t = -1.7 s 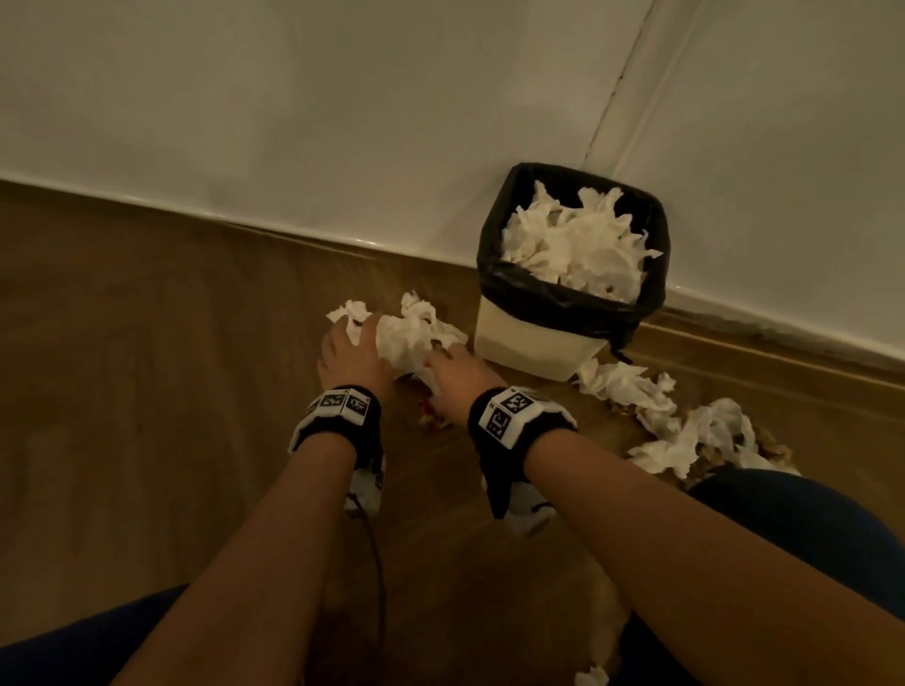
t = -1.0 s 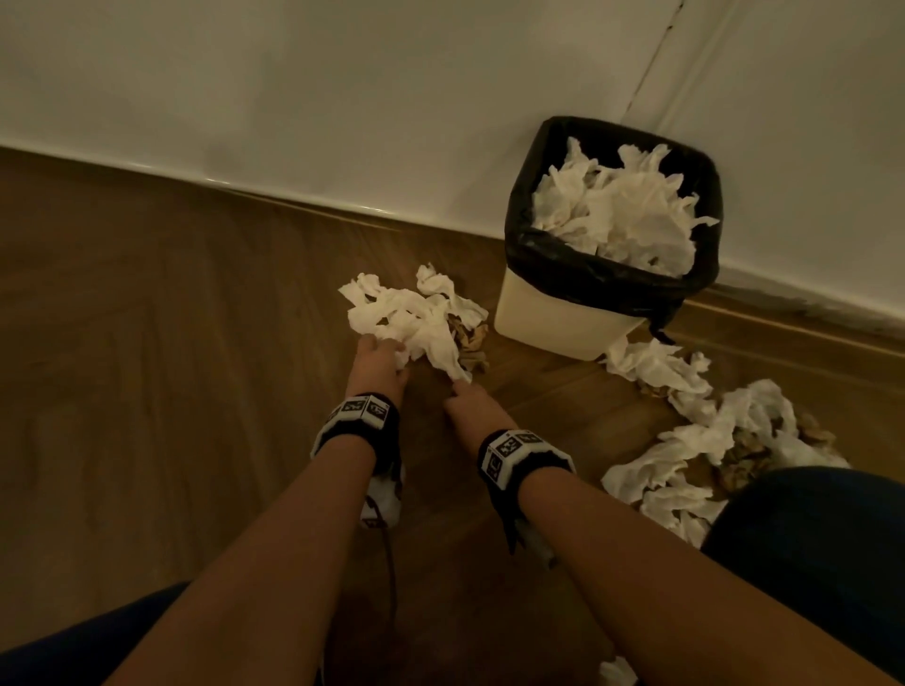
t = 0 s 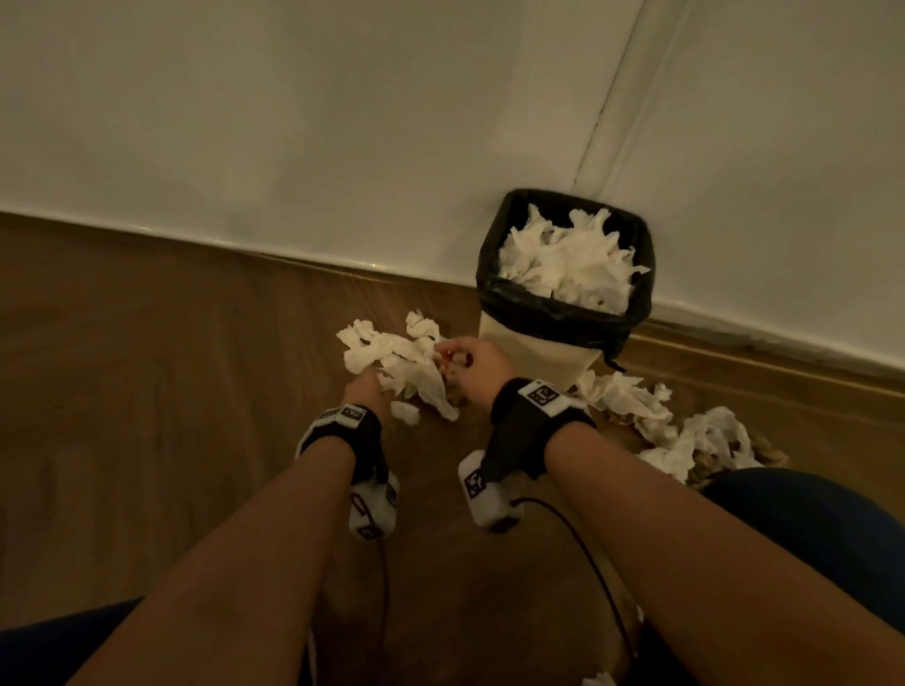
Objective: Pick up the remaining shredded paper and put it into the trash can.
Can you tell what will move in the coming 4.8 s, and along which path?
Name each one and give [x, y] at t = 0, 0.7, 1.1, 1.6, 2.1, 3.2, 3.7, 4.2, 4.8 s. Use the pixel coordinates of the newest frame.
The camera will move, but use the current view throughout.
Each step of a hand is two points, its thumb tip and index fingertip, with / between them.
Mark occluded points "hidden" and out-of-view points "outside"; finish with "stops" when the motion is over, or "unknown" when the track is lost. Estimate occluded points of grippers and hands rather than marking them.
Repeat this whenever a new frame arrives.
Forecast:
red and tan crumpled scrap: [450, 359] [698, 54] [810, 101] [816, 126] [810, 143] hidden [609, 243] [617, 236] [617, 236]
small white paper wad: [397, 403] [567, 24] [616, 26] [637, 74] [655, 115] [598, 164] [580, 197] [577, 204] [572, 211]
left hand: [382, 384]/[379, 381] [584, 7]/[563, 3] outside/[672, 41] [636, 98]/[715, 40] [652, 112]/[683, 76] [598, 175]/[606, 160] [586, 192]/[583, 160] [475, 173]/[468, 156] [390, 359]/[382, 324]
right hand: [453, 361]/[433, 347] [726, 56]/[705, 8] [840, 96]/[846, 64] [869, 100]/[874, 79] [866, 116]/[869, 89] [671, 170]/[665, 168] [623, 219]/[665, 173] [548, 171]/[536, 152] [436, 368]/[451, 359]

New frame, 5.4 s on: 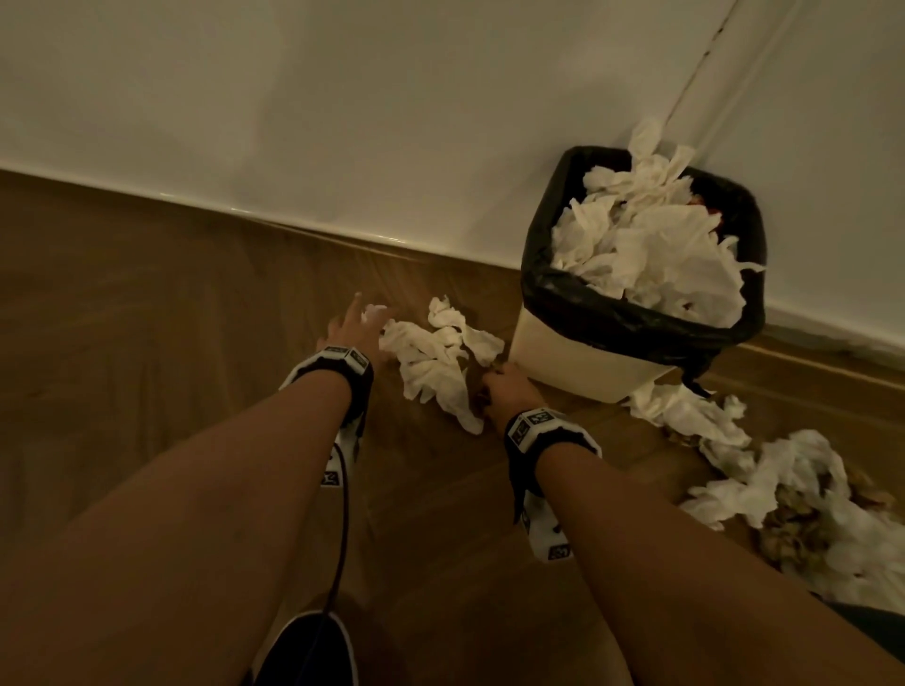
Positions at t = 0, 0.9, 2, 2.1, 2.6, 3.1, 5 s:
crumpled brown paper: [482, 389] [524, 360] outside outside outside [894, 260] hidden
large crumpled white paper: [412, 348] [436, 319] outside outside [874, 132] [751, 240] [607, 220]
left hand: [395, 352]/[393, 311] [406, 318]/[397, 311] outside outside [868, 84]/[904, 157] [657, 165]/[671, 93] [614, 271]/[605, 264]
right hand: [486, 404]/[484, 389] [519, 377]/[506, 372] outside outside outside outside/[895, 187] [645, 273]/[643, 285]

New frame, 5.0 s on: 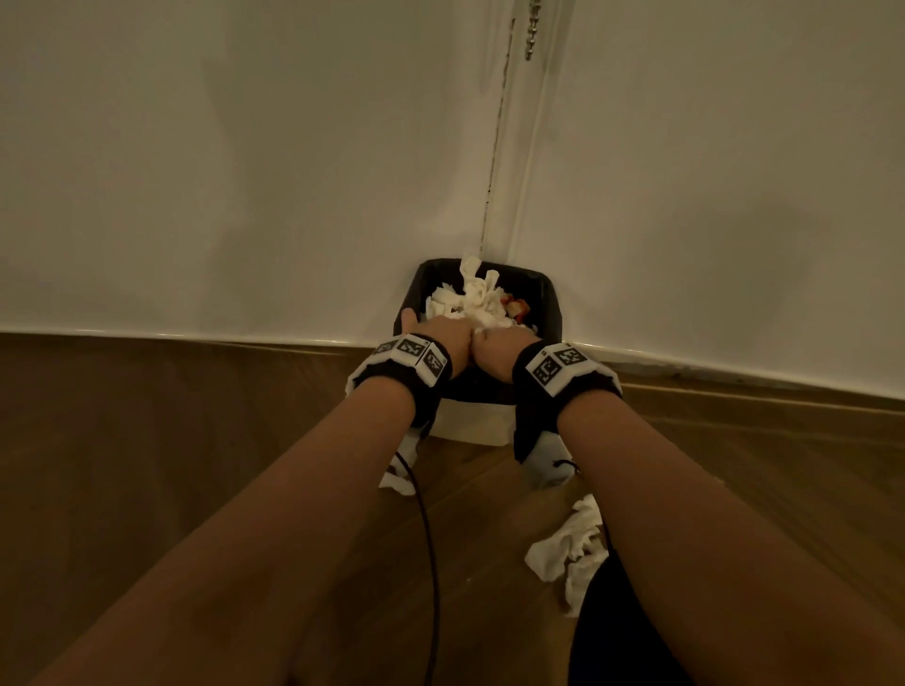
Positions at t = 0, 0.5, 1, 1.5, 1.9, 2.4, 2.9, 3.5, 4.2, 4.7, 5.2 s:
tapered white paper piece: [397, 481] [397, 481] [397, 481] [367, 472] [317, 437] [311, 444] [315, 299] [446, 304] hidden hidden hidden
twisted white paper scrap: [373, 409] [373, 409] [373, 409] [373, 409] [353, 394] [373, 424] [367, 315] [494, 314] hidden hidden hidden
left hand: [461, 344]/[460, 339] [325, 335]/[332, 318] [395, 466]/[393, 428] [366, 470]/[368, 461] [322, 442]/[321, 431] [317, 459]/[307, 445] [327, 318]/[327, 316] [474, 328]/[468, 327] [494, 381]/[493, 355] [528, 487]/[527, 480] [485, 552]/[492, 549]
right hand: [480, 342]/[488, 350] [433, 284]/[432, 276] [327, 370]/[316, 345] [353, 395]/[346, 373] [371, 437]/[335, 408] [376, 443]/[376, 442] [386, 315]/[354, 288] [513, 314]/[512, 311] [586, 416]/[583, 393] [616, 551]/[608, 525] [660, 607]/[645, 607]

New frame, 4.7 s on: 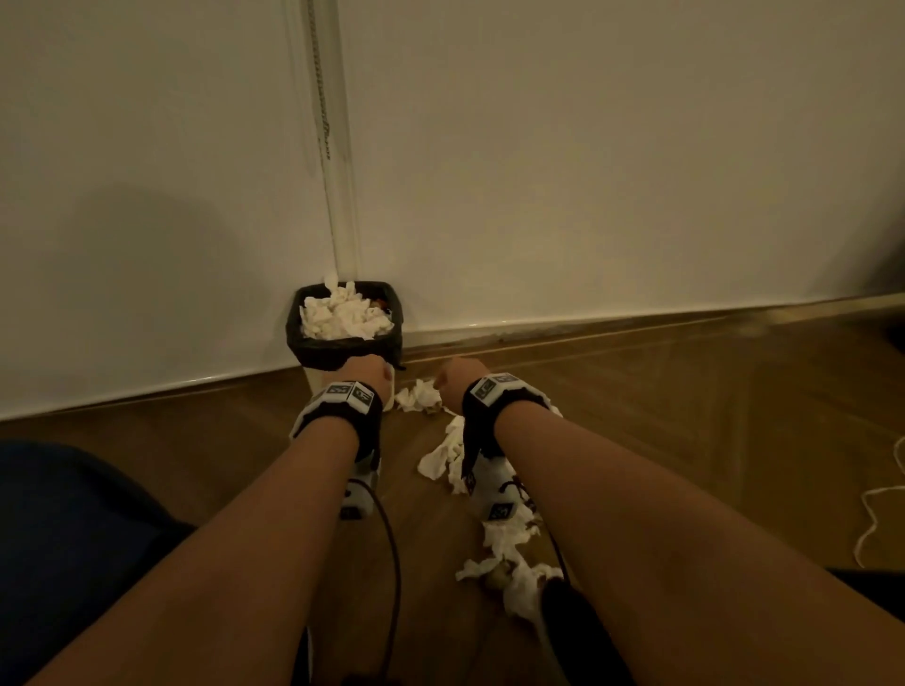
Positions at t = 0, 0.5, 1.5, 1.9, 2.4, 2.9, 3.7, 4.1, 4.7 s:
crumpled white paper strip: [470, 470] [470, 470] [463, 473] [446, 463] [451, 413] [396, 284] [366, 321] stops
left hand: [384, 374]/[388, 379] [383, 455]/[389, 456] [381, 492]/[383, 500] [386, 480]/[385, 481] [389, 410]/[390, 403] [346, 286]/[344, 284] [329, 294]/[326, 289] [352, 324]/[353, 314] [355, 346]/[348, 336]
right hand: [442, 398]/[440, 393] [485, 437]/[482, 446] [459, 456]/[451, 451] [438, 484]/[422, 470] [443, 402]/[438, 398] [397, 271]/[391, 265] [363, 301]/[356, 293] [364, 344]/[353, 332] [370, 349]/[380, 334]

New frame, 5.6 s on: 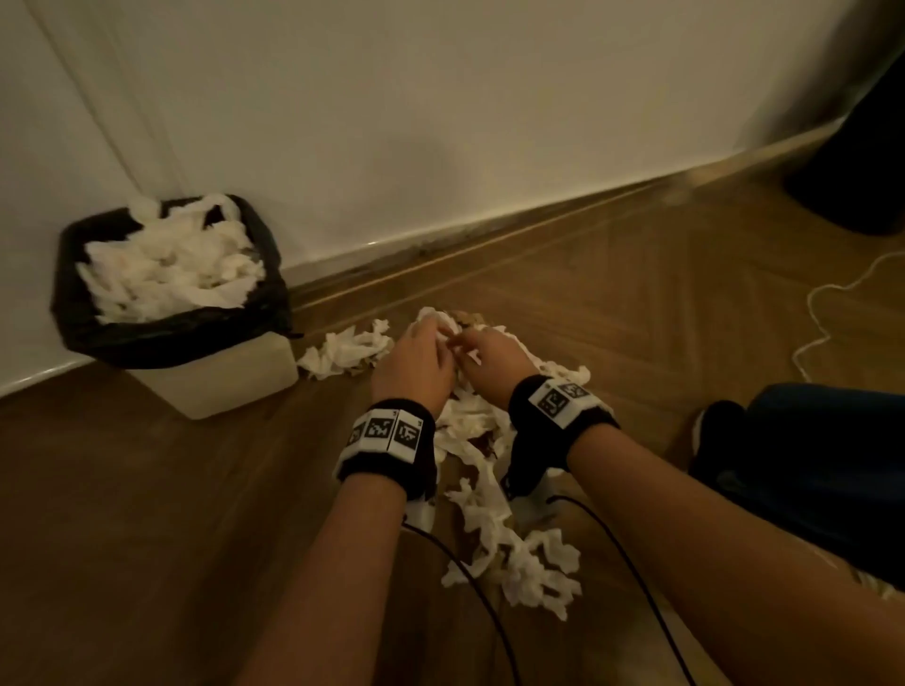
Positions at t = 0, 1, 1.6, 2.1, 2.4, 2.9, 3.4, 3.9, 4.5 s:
small pointed white paper scrap: hidden [471, 487] [451, 446] [428, 315] [414, 193] outside [119, 187] [124, 275] hidden
small rolled white paper scrap: hidden [543, 448] [546, 452] [586, 322] [642, 167] [552, 128] [319, 226] [194, 266] hidden
left hand: [444, 341]/[448, 329] [495, 498]/[484, 495] [455, 451]/[457, 451] [450, 339]/[439, 323] [428, 196]/[431, 193] [342, 26]/[357, 60] [99, 197]/[108, 172] [147, 300]/[155, 295] [166, 307]/[172, 313]
right hand: [457, 354]/[447, 348] [546, 450]/[531, 446] [552, 452]/[541, 429] [581, 303]/[574, 309] [634, 160]/[604, 146] [556, 75]/[531, 78] [307, 228]/[309, 216] [192, 284]/[209, 263] [212, 338]/[211, 334]

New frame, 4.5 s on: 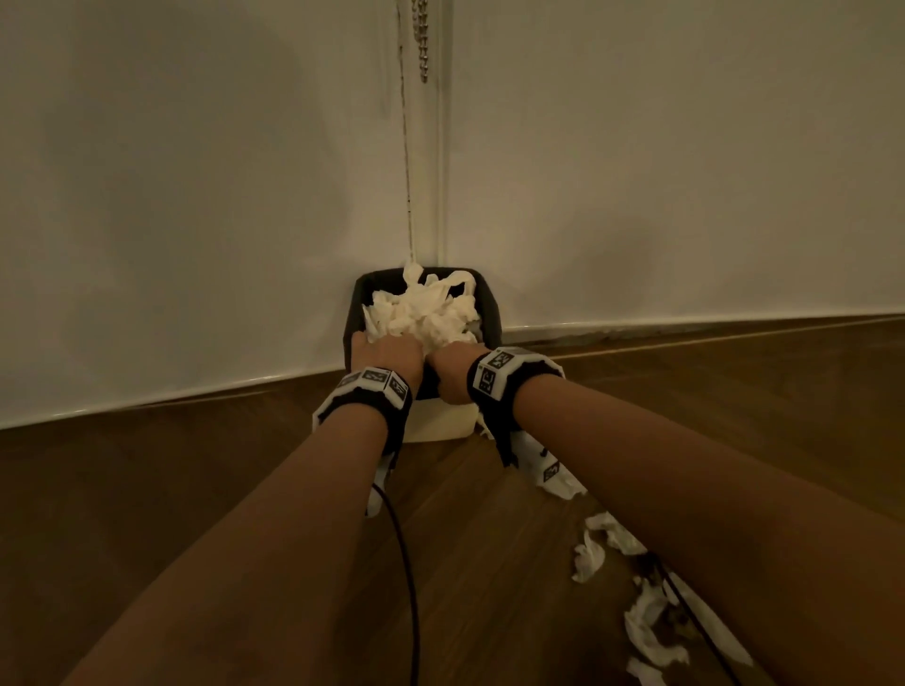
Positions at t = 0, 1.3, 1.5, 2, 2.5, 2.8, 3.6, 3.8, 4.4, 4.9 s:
ragged white paper clump: hidden [531, 413] [528, 425] [522, 439] [512, 440] [520, 455] [596, 403] [600, 377] [420, 313] [405, 322]
tiny white paper bit: hidden [558, 401] [558, 401] [553, 403] hidden hidden [690, 425] hidden hidden hidden
long white paper strip: [570, 469] [570, 469] [570, 469] [570, 469] [570, 469] [573, 469] [574, 497] stops
left hand: [411, 351]/[410, 354] [534, 445]/[532, 418] [524, 451]/[507, 440] [508, 463]/[507, 463] [493, 458]/[496, 435] [504, 461]/[513, 452] [590, 401]/[580, 346] [595, 363]/[577, 318] [410, 285]/[428, 300] [402, 322]/[420, 301]
right hand: [435, 383]/[432, 378] [578, 411]/[575, 401] [577, 412]/[576, 409] [558, 420]/[554, 404] [550, 425]/[541, 420] [564, 421]/[552, 418] [697, 383]/[672, 395] [692, 363]/[670, 376] [554, 320]/[539, 317] [458, 327]/[450, 319]

